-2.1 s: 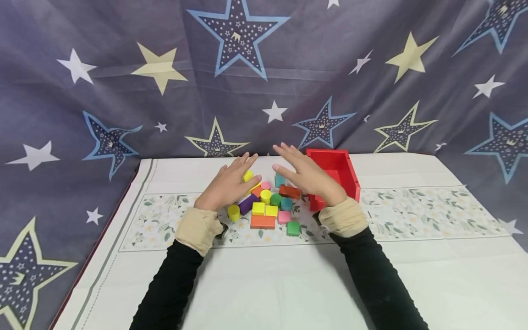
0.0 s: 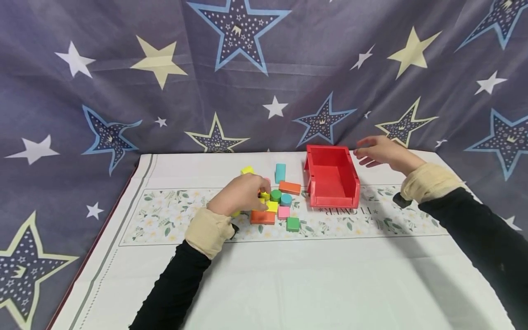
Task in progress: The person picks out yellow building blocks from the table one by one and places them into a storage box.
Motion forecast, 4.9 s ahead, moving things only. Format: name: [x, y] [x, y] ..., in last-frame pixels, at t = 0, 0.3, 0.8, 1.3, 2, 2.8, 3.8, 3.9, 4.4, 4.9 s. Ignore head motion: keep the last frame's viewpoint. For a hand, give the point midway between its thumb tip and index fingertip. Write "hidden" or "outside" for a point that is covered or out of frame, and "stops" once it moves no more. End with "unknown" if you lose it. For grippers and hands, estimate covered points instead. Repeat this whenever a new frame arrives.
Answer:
yellow cube block: [261, 203] [261, 203] [261, 204] [261, 204] [261, 204] [261, 203] [258, 199] [258, 197] [267, 179] [293, 152]
left hand: [262, 202] [259, 204] [258, 204] [257, 203] [257, 204] [258, 204] [254, 200] [254, 198] [265, 180] [290, 153]
right hand: [347, 150] [347, 156] [344, 161] [342, 167] [341, 170] stops

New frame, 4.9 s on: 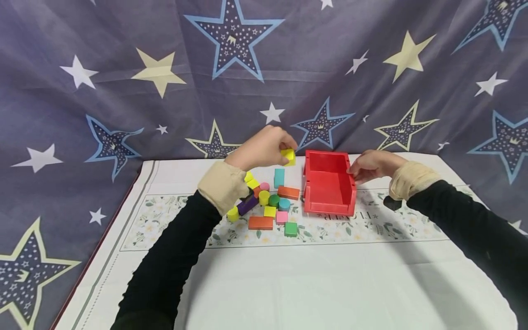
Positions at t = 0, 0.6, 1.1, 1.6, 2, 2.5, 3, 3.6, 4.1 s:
yellow cube block: [288, 157] [319, 146] [334, 154] [336, 163] [336, 167] [334, 171] [333, 174] stops
left hand: [286, 157] [317, 143] [332, 150] [332, 160] [331, 162] [328, 166] [327, 168] stops

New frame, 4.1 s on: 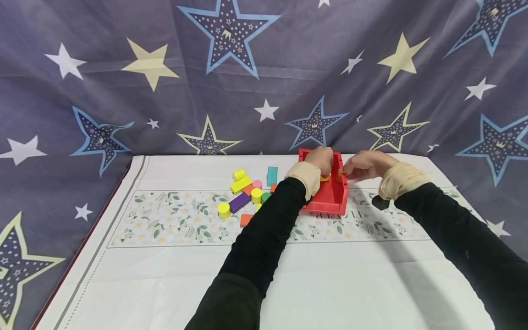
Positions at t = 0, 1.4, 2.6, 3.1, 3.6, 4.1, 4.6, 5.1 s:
left hand: [320, 172] [314, 160] [270, 150] [258, 151] [247, 156] [242, 163] [234, 169] [232, 172]

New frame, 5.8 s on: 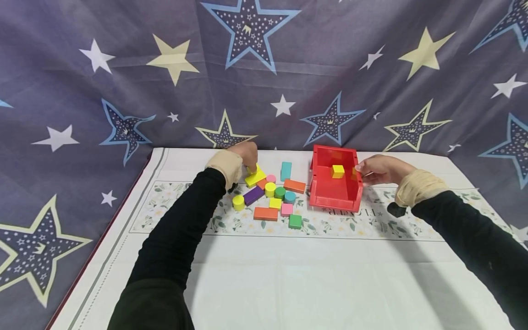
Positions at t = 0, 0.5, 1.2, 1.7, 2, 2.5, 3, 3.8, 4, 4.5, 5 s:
yellow cylinder block: [254, 169] [254, 168] [254, 168] [252, 167] [250, 164] [250, 158] [258, 149] [283, 141] [291, 140] [307, 140] [325, 142]
left hand: [245, 168] [246, 169] [246, 169] [247, 167] [246, 165] [246, 158] [253, 150] [278, 141] [286, 140] [302, 140] [319, 142]

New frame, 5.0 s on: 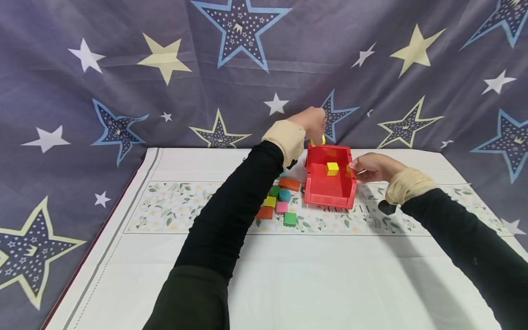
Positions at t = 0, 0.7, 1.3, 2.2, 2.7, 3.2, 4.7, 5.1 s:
yellow cylinder block: [318, 140] [331, 150] hidden hidden hidden hidden hidden hidden
left hand: [312, 140] [325, 150] [327, 152] [324, 155] [323, 155] [322, 156] [323, 162] [323, 163]

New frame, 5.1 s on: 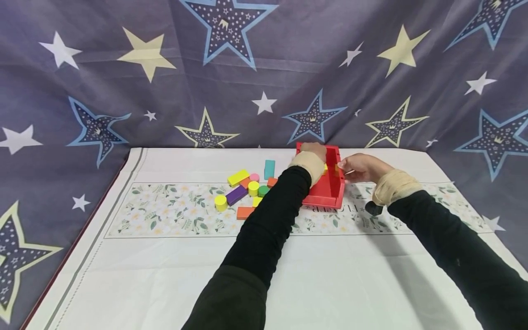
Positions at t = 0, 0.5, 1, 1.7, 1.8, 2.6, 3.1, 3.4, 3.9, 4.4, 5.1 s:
left hand: [312, 162] [313, 156] [315, 148] [298, 134] [293, 134] [259, 138] [252, 149] [257, 159] [254, 175] [251, 184] [252, 186]

